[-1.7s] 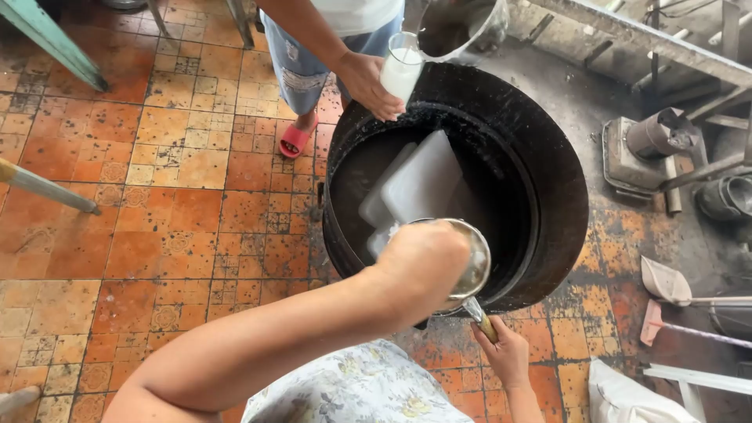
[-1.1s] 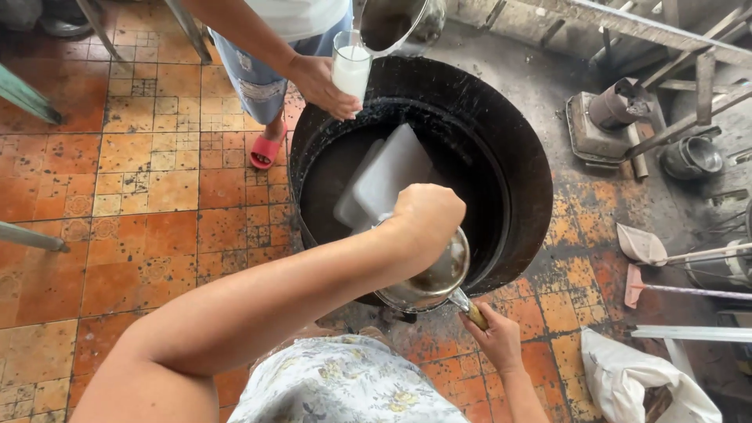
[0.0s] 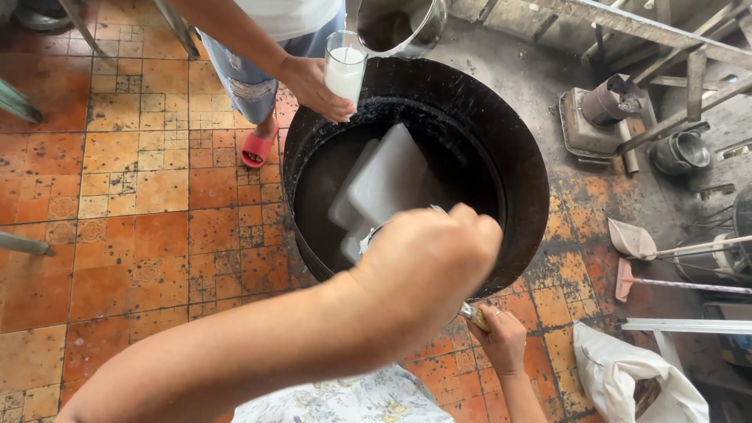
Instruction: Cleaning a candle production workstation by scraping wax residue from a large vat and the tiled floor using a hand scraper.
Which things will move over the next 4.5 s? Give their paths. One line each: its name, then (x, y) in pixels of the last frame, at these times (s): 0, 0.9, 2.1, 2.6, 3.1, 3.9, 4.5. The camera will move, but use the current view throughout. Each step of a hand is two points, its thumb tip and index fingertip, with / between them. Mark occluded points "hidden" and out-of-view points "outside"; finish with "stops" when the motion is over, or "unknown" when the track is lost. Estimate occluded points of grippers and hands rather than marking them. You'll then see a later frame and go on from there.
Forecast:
long-handled metal saucepan: (452, 294) (453, 278) (453, 281) (447, 277) (456, 278) (463, 254) (455, 250)
left hand: (438, 268)/(463, 260) (416, 211)/(423, 210) (412, 216)/(419, 211) (409, 210)/(411, 208) (425, 215)/(429, 217) (419, 210)/(409, 215) (395, 207)/(381, 212)
right hand: (467, 319)/(477, 309) (476, 321)/(489, 334) (479, 322)/(497, 333) (477, 324)/(487, 314) (478, 322)/(493, 332) (476, 311)/(482, 310) (476, 314)/(482, 316)

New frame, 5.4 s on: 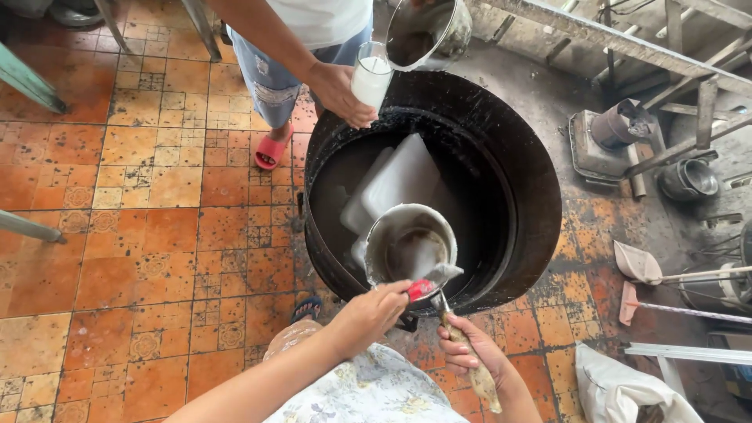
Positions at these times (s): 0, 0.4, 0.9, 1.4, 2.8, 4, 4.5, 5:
long-handled metal saucepan: (412, 251) (417, 258) (426, 260) (425, 260) (427, 253) (427, 252) (431, 244) (422, 254)
red-handled scraper: (423, 287) (391, 234) (393, 228) (394, 222) (377, 233) (375, 238) (364, 237) (377, 260)
left hand: (403, 311)/(399, 306) (386, 252)/(379, 250) (415, 283)/(410, 286) (375, 228)/(388, 220) (344, 242)/(366, 225) (370, 247)/(375, 219) (361, 252)/(356, 228) (373, 269)/(367, 256)
right hand: (448, 316)/(448, 336) (444, 322)/(444, 343) (461, 319)/(457, 342) (468, 321)/(467, 343) (461, 320)/(455, 341) (459, 322)/(455, 338) (456, 323)/(456, 336) (453, 336)/(453, 350)

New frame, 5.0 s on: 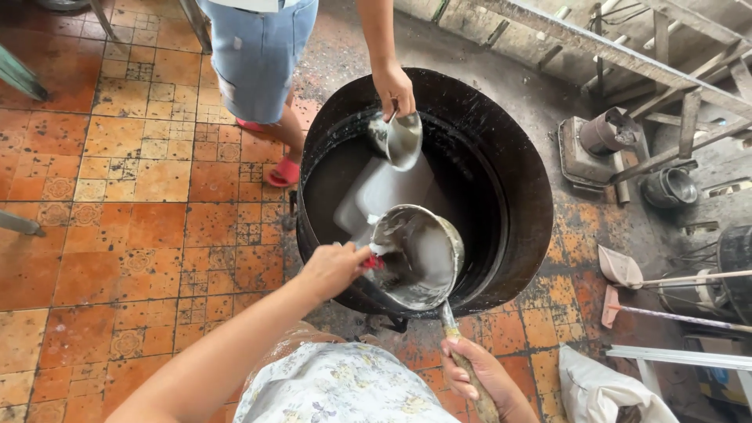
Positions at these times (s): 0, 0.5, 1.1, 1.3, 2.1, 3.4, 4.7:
long-handled metal saucepan: (418, 257) (416, 257) (447, 261) (438, 262) (430, 243) (428, 237) (449, 231)
red-handled scraper: (372, 262) (374, 247) (362, 218) (387, 215) (378, 235) (464, 281) (440, 240)
left hand: (368, 271)/(363, 257) (368, 252)/(363, 242) (364, 223)/(353, 226) (386, 223)/(381, 227) (384, 251)/(369, 226) (461, 321)/(447, 273) (418, 248)/(440, 231)
right hand: (447, 339)/(447, 354) (446, 333)/(442, 348) (482, 327)/(468, 347) (468, 337)/(458, 357) (449, 318)/(441, 339) (423, 316)/(416, 310) (434, 318)/(439, 328)

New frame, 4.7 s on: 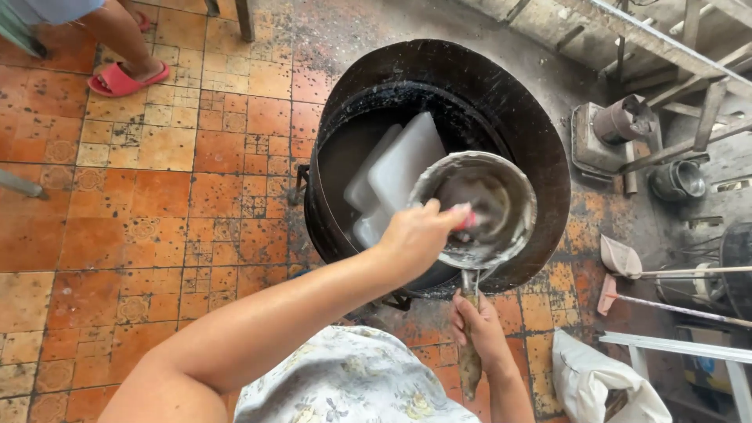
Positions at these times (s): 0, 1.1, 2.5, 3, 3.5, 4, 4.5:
long-handled metal saucepan: (475, 211) (463, 197) (454, 212) (456, 217) (448, 216) (450, 207) (452, 213)
red-handled scraper: (468, 220) (442, 223) (430, 172) (433, 214) (426, 206) (439, 210) (447, 260)
left hand: (444, 227)/(468, 211) (442, 222)/(430, 229) (426, 179)/(402, 165) (423, 216)/(420, 213) (422, 206)/(417, 207) (436, 208)/(424, 207) (437, 272)/(435, 267)
right hand: (455, 297)/(459, 308) (457, 284)/(451, 277) (457, 296)/(452, 288) (462, 304)/(481, 282) (455, 302)/(448, 290) (454, 297)/(448, 291) (458, 302)/(456, 304)

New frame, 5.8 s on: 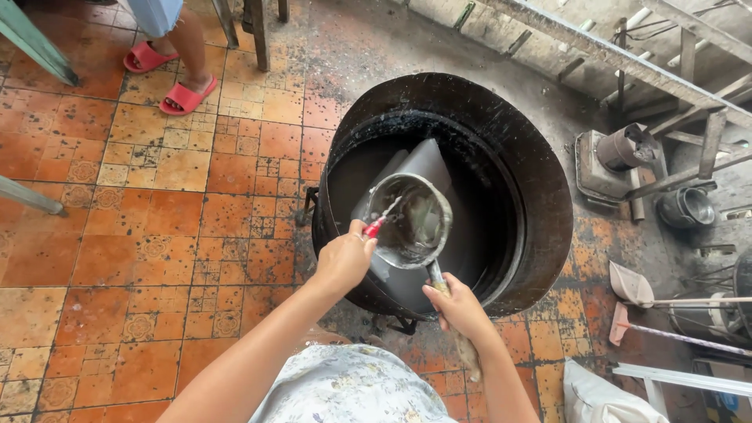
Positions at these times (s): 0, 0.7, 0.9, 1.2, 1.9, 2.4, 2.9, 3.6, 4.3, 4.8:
long-handled metal saucepan: (409, 221) (451, 222) (444, 229) (424, 232) (441, 231) (443, 226) (458, 229) (458, 229) (456, 227) (435, 217)
red-handled scraper: (375, 228) (427, 248) (430, 228) (438, 230) (458, 234) (475, 239) (492, 274) (425, 249) (434, 222) (434, 251)
left hand: (374, 242)/(364, 235) (413, 266)/(418, 250) (414, 236)/(417, 230) (427, 253)/(435, 251) (413, 257)/(418, 261) (468, 258)/(462, 221) (497, 307)/(473, 259) (410, 276)/(419, 235) (418, 225)/(425, 221) (436, 253)/(419, 247)
right hand: (425, 291)/(428, 285) (441, 308)/(441, 301) (440, 314)/(439, 309) (434, 321)/(431, 319) (443, 317)/(443, 312) (435, 313)/(431, 291) (438, 308)/(440, 299) (450, 307)/(452, 307) (462, 313)/(461, 305) (452, 297)/(449, 290)

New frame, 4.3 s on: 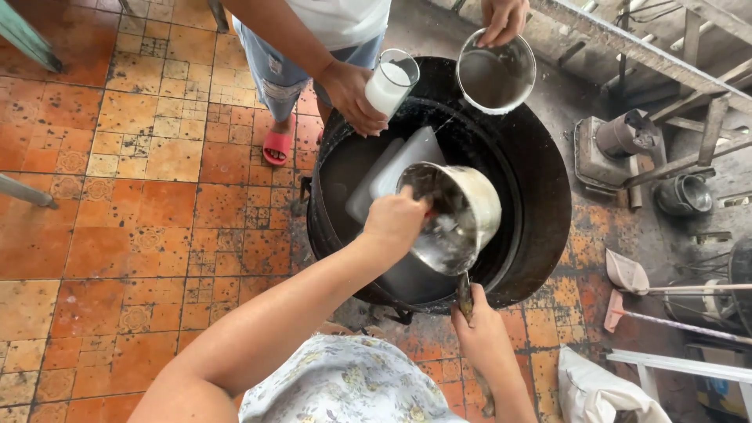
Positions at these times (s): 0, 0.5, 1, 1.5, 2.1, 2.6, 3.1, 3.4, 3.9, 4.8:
long-handled metal saucepan: (450, 219) (428, 208) (433, 209) (424, 210) (409, 207) (405, 208) (420, 205) (411, 203) (417, 202) (435, 224)
red-handled scraper: (428, 213) (428, 243) (423, 250) (365, 201) (359, 187) (360, 206) (355, 236) (389, 213) (372, 225) (340, 252)
left hand: (411, 216)/(419, 212) (429, 245)/(413, 239) (420, 256)/(409, 254) (362, 214)/(344, 205) (360, 194)/(341, 191) (354, 215)/(344, 201) (350, 242)/(343, 225) (389, 229)/(394, 215) (371, 242)/(374, 238) (332, 258)/(336, 261)
right hand: (455, 306)/(455, 298) (445, 290)/(442, 283) (450, 298)/(468, 269) (450, 295)/(458, 267) (439, 292)/(444, 263) (437, 291)/(444, 262) (444, 289)/(450, 263) (433, 292)/(438, 263) (434, 283)/(440, 259) (440, 293)/(442, 281)

